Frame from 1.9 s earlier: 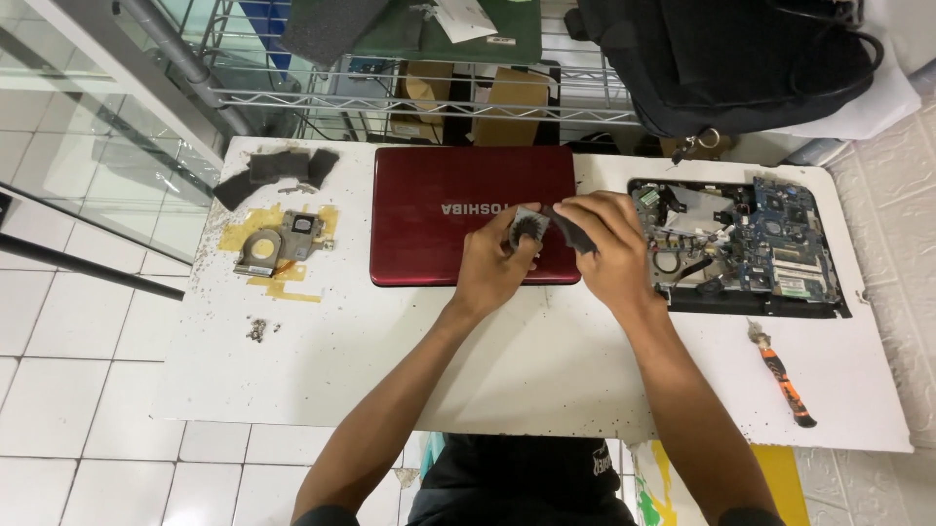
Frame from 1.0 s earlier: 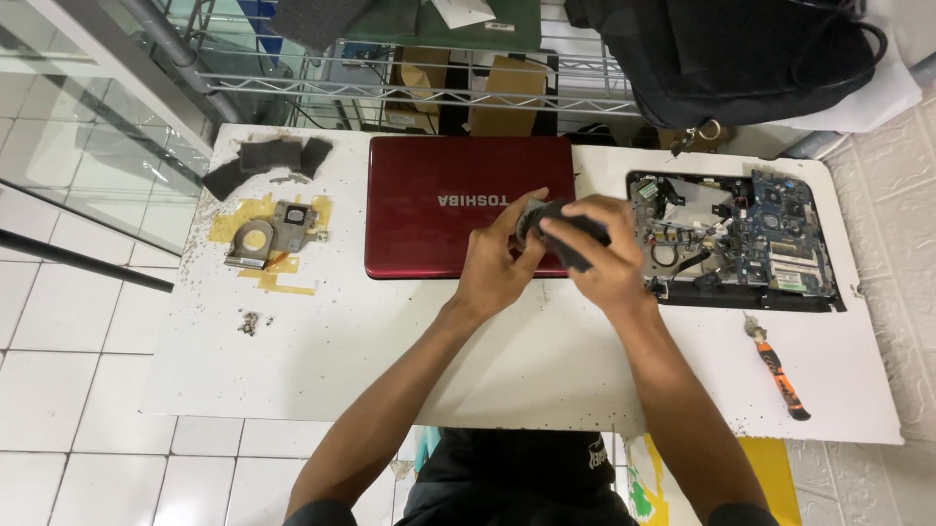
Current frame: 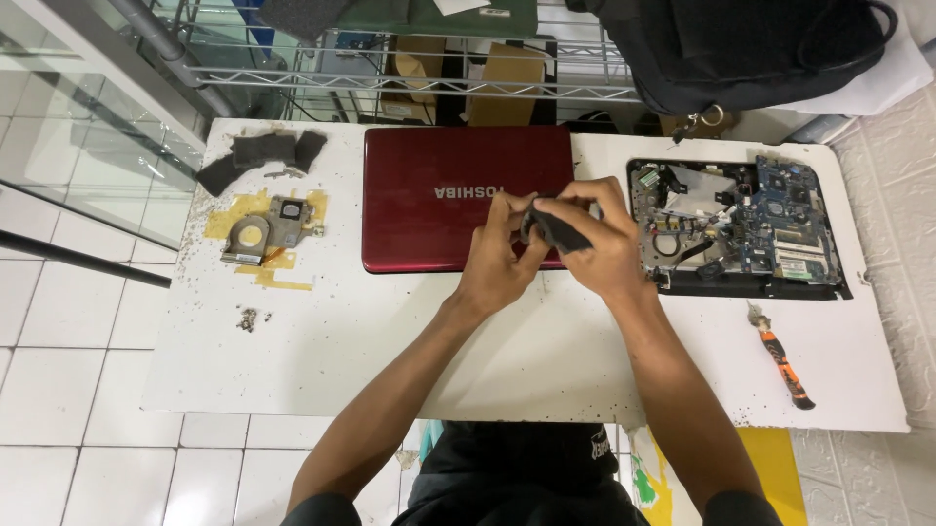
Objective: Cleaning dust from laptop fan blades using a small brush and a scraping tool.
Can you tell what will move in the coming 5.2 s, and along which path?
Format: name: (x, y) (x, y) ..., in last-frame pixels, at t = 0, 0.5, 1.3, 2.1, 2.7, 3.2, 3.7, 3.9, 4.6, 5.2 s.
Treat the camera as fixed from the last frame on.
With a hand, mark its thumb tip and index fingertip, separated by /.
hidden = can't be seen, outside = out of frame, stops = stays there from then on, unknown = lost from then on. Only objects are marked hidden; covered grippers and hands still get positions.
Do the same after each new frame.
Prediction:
small laptop fan with gray metal plate: (531, 222) (545, 225) (557, 238) (547, 234) (552, 235) (550, 233) (550, 232) (548, 234) (552, 229) (556, 238)
dark gray foam pad: (562, 228) (593, 203) (581, 202) (590, 211) (599, 213) (591, 210) (598, 213) (593, 215) (625, 204) (601, 213)
left hand: (538, 232)/(535, 211) (543, 233)/(535, 221) (555, 247)/(548, 232) (547, 241)/(543, 228) (552, 244)/(551, 229) (548, 244)/(546, 229) (546, 241)/(544, 226) (546, 244)/(544, 229) (550, 241)/(553, 223) (553, 249)/(555, 235)
right hand: (554, 206)/(536, 205) (574, 193)/(569, 189) (552, 197)/(563, 200) (559, 205)/(566, 206) (568, 209)/(580, 213) (564, 204)/(572, 206) (568, 211)/(578, 214) (565, 211)/(572, 217) (594, 201)/(604, 213) (573, 210)/(581, 218)

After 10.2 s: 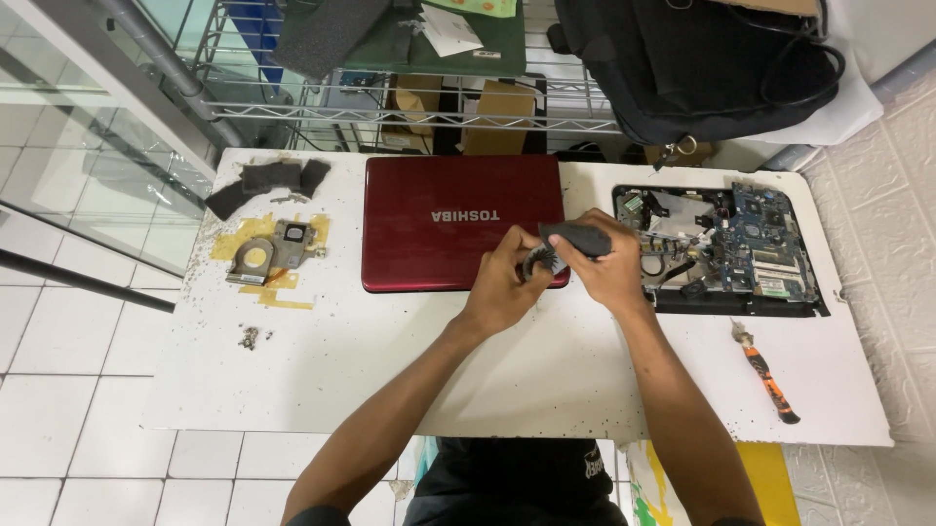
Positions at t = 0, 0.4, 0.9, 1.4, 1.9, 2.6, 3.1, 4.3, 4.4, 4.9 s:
small laptop fan with gray metal plate: (541, 260) (539, 257) (544, 261) (548, 257) (541, 252) (518, 234) (526, 239) (519, 229) stops
dark gray foam pad: (578, 237) (582, 236) (587, 238) (601, 233) (591, 233) (608, 251) (522, 324) stops
blue-handled scraping knife: hidden hidden hidden (597, 281) (597, 281) (597, 281) (579, 249) (616, 235) stops
left hand: (539, 267)/(540, 255) (537, 264)/(539, 254) (543, 269)/(544, 254) (545, 266)/(546, 248) (540, 261)/(535, 244) (514, 236)/(521, 220) (518, 243)/(535, 217) (526, 230)/(525, 202) stops
right hand: (555, 234)/(560, 241) (558, 236)/(566, 241) (556, 238)/(567, 242) (577, 233)/(590, 239) (567, 229)/(580, 233) (584, 273)/(595, 261) (582, 269)/(591, 269) (575, 239)/(586, 229) stops

